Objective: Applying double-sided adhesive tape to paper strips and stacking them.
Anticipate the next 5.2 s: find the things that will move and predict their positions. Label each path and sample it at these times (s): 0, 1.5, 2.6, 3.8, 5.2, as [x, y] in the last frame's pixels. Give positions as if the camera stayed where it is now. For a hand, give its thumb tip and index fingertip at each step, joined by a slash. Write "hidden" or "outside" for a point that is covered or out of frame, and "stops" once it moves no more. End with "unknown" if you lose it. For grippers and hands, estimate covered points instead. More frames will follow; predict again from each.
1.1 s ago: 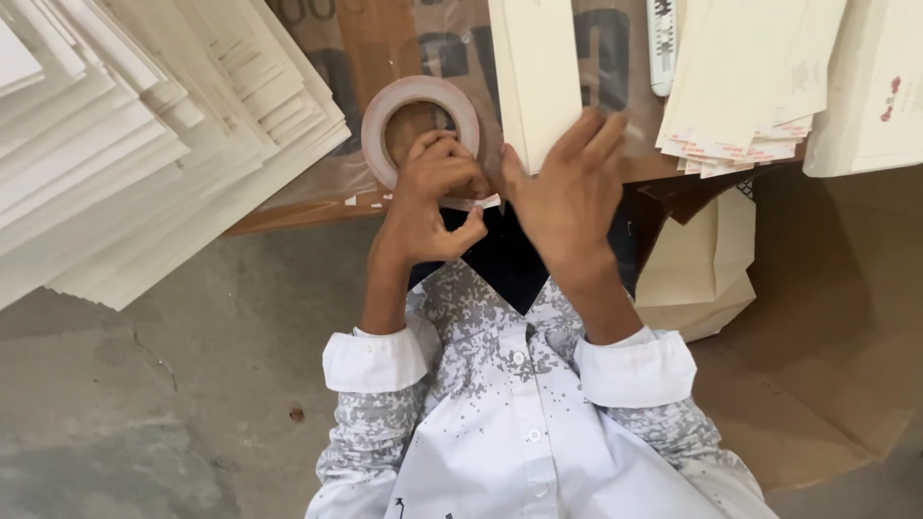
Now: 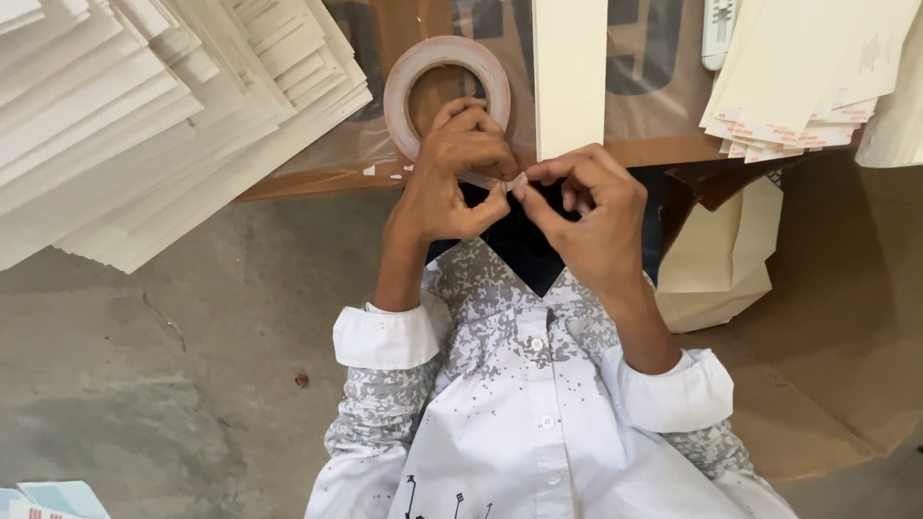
roll of double-sided tape: [447, 98] [411, 123] [407, 127] [387, 127] [423, 112]
left hand: [502, 194]/[500, 178] [535, 151]/[506, 157] [531, 147]/[516, 148] [519, 151]/[484, 154] [517, 177]/[510, 149]
right hand: [522, 187]/[531, 174] [621, 142]/[631, 149] [618, 151]/[636, 149] [580, 189]/[539, 152] [528, 134]/[597, 62]

